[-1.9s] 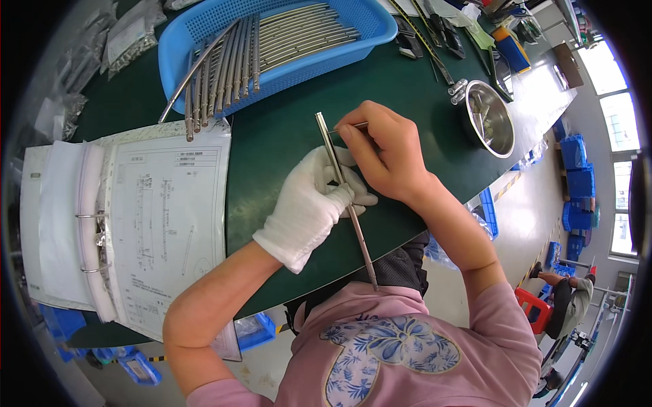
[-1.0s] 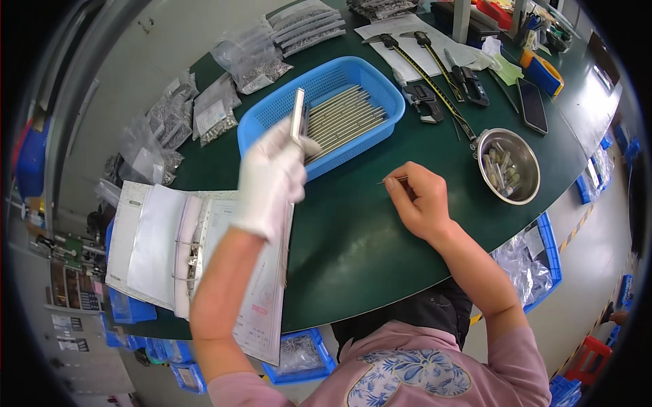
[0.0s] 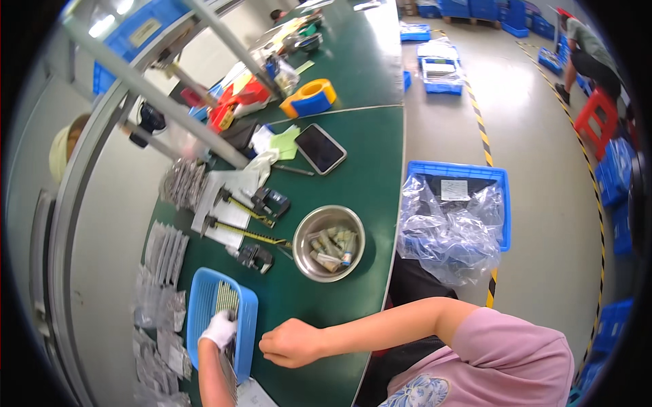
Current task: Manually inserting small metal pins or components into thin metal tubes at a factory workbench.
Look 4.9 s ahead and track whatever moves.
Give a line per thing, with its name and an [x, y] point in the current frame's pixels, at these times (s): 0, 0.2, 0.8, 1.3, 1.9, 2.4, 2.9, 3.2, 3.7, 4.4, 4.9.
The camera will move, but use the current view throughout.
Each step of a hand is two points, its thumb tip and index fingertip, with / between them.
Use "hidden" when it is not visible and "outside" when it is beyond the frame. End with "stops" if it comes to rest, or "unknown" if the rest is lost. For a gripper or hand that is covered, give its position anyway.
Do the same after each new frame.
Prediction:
long steel tube with holes: hidden [223, 320] [260, 374] [323, 379] stops
small thin metal pin: hidden hidden hidden hidden [279, 356] [278, 355] [283, 360] [281, 357] [296, 365] [307, 368] [319, 371]
left hand: [237, 319]/[235, 320] [232, 312]/[233, 313] [223, 348]/[235, 349] [296, 366]/[303, 360] [309, 366]/[312, 355] [310, 366]/[311, 357] [311, 366]/[313, 359] [311, 366]/[312, 359] [308, 365]/[310, 358] [304, 365]/[307, 358] [302, 365]/[305, 358]
right hand: [268, 355]/[274, 348] [267, 354]/[272, 348] [270, 334]/[269, 330] [282, 339]/[279, 335] [280, 351]/[275, 350] [280, 354]/[275, 353] [282, 354]/[279, 355] [285, 353]/[280, 355] [300, 360]/[295, 361] [308, 368]/[307, 369] [322, 370]/[320, 370]

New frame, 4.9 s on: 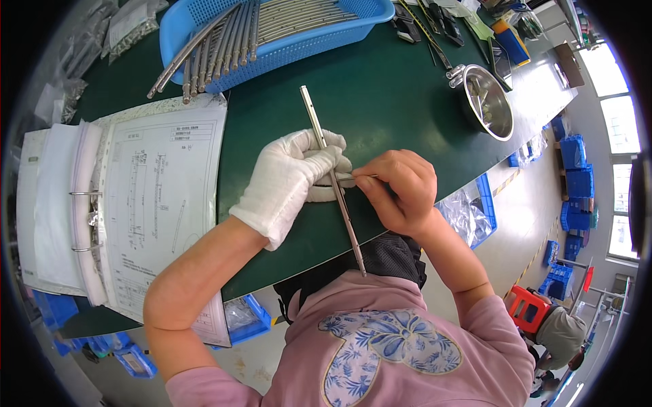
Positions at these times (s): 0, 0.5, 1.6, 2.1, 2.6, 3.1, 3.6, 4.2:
long steel tube with holes: [334, 182] [331, 182] [328, 181] [329, 182] [326, 182] stops
small thin metal pin: [357, 177] [355, 189] [367, 238] [367, 248] [373, 252] [365, 262] hidden hidden
left hand: [337, 149]/[342, 145] [334, 148]/[339, 145] [324, 142]/[334, 141] [325, 141]/[333, 141] [322, 139]/[330, 140] [308, 139]/[319, 135] [314, 141]/[320, 134] [316, 143]/[322, 134]
right hand: [358, 179]/[365, 177] [361, 196]/[365, 193] [375, 237]/[379, 232] [370, 249]/[377, 242] [380, 253]/[385, 247] [368, 259]/[360, 269] [362, 270]/[373, 266] [385, 251]/[387, 243]

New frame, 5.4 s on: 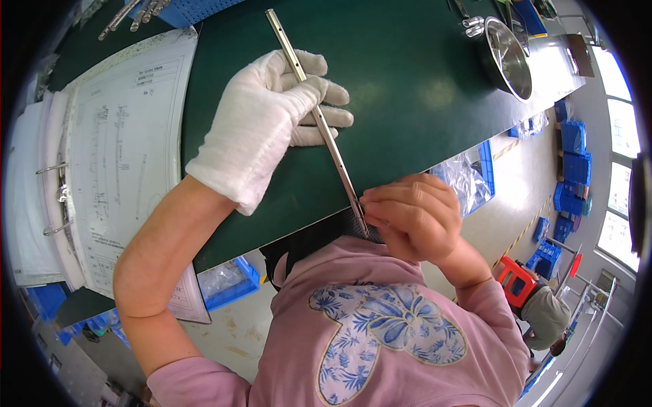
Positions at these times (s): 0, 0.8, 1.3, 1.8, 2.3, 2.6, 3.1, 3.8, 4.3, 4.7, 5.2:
long steel tube with holes: [322, 125] [325, 121] [325, 122] [326, 120] [327, 124] [327, 122] [327, 121] [332, 124] [321, 125] outside hidden
small thin metal pin: [364, 201] [357, 168] [356, 147] [350, 116] [335, 66] [335, 61] [332, 69] [320, 27] [318, 17] [321, 10] [297, 16]
left hand: [318, 77]/[324, 70] [327, 80]/[327, 71] [329, 83]/[329, 73] [329, 83]/[330, 73] [332, 86]/[333, 77] [335, 89]/[339, 78] [338, 92]/[338, 79] [340, 92]/[339, 84] [328, 97]/[327, 84] outside outside
right hand: [377, 203]/[380, 199] [367, 173]/[369, 164] [368, 153]/[371, 144] [353, 118]/[355, 111] [342, 68]/[339, 61] [336, 65]/[336, 58] [342, 66]/[336, 61] [323, 30]/[320, 24] [341, 1]/[334, 6] outside/[331, 6] [309, 4]/[304, 14]

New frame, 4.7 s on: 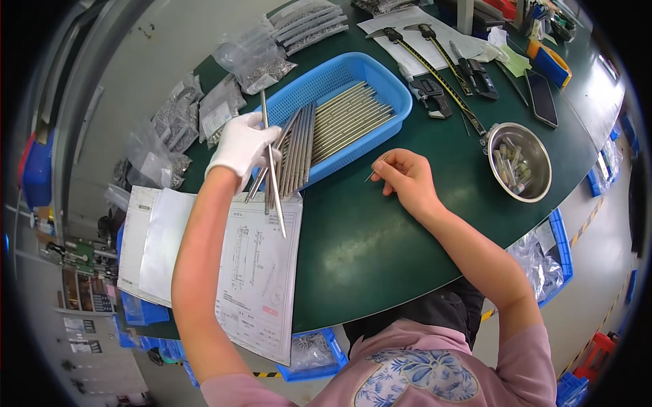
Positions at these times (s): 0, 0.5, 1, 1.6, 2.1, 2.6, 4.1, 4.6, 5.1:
long steel tube with holes: hidden hidden [323, 108] [342, 60] [370, 238] [380, 247] stops
small thin metal pin: [372, 174] [359, 180] [355, 183] [379, 184] [403, 186] [419, 294] [405, 272] [403, 262] [400, 251]
left hand: [280, 130]/[274, 119] [305, 105]/[308, 99] [326, 105]/[328, 101] [343, 58]/[348, 57] [350, 196]/[357, 197] [371, 212]/[372, 214] [375, 213]/[376, 216] stops
right hand: [379, 162]/[379, 168] [364, 171]/[364, 176] [358, 175]/[360, 177] [363, 166]/[363, 167] [411, 177]/[409, 179] [427, 291]/[423, 291] [410, 273]/[412, 270] [407, 278]/[409, 275] [404, 257]/[404, 254]

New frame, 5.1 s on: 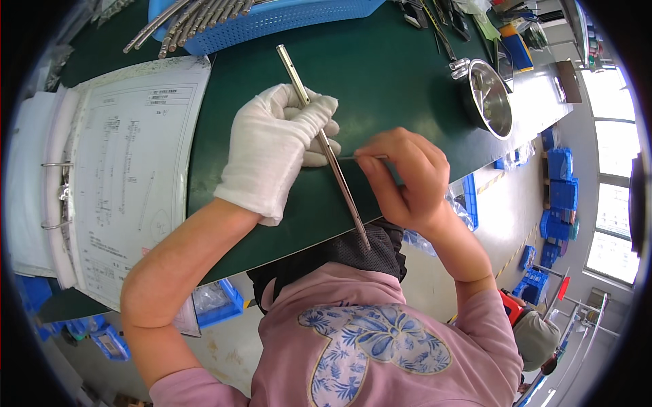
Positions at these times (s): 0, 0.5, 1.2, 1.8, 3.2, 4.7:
long steel tube with holes: [326, 147] [326, 146] [329, 149] [330, 149] [321, 157] [316, 161]
small thin metal pin: [359, 157] [342, 149] [336, 101] [331, 101] [333, 67] [334, 108]
left hand: [332, 98]/[324, 106] [334, 101]/[326, 107] [345, 118]/[332, 113] [340, 123]/[332, 113] [327, 127]/[327, 117] [325, 124]/[333, 115]
right hand: [361, 165]/[367, 161] [345, 151]/[353, 149] [340, 102]/[343, 102] [333, 100]/[339, 98] [332, 68]/[332, 67] [333, 110]/[341, 108]

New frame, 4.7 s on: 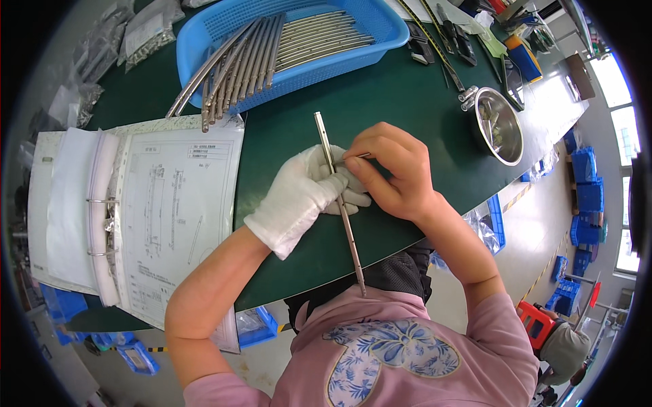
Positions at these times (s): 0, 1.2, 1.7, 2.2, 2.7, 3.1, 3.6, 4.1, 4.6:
long steel tube with holes: [341, 203] [342, 201] [344, 202] [344, 199] [343, 201] [342, 201] [342, 203] [337, 201] [197, 57]
small thin metal pin: [352, 159] [358, 198] [357, 191] [373, 234] [361, 236] [372, 255] [375, 258] hidden hidden
left hand: [347, 171]/[353, 162] [345, 169]/[348, 154] [346, 168]/[347, 155] [343, 162]/[345, 149] [344, 163]/[343, 151] [342, 160]/[341, 148] [341, 161]/[340, 149] [340, 168]/[337, 153] [219, 30]/[217, 32]
right hand: [352, 160]/[358, 158] [362, 199]/[366, 196] [360, 195]/[360, 193] [377, 235]/[374, 228] [372, 235]/[369, 230] [381, 252]/[378, 247] [383, 257]/[381, 252] [379, 239]/[385, 239] [371, 92]/[377, 96]

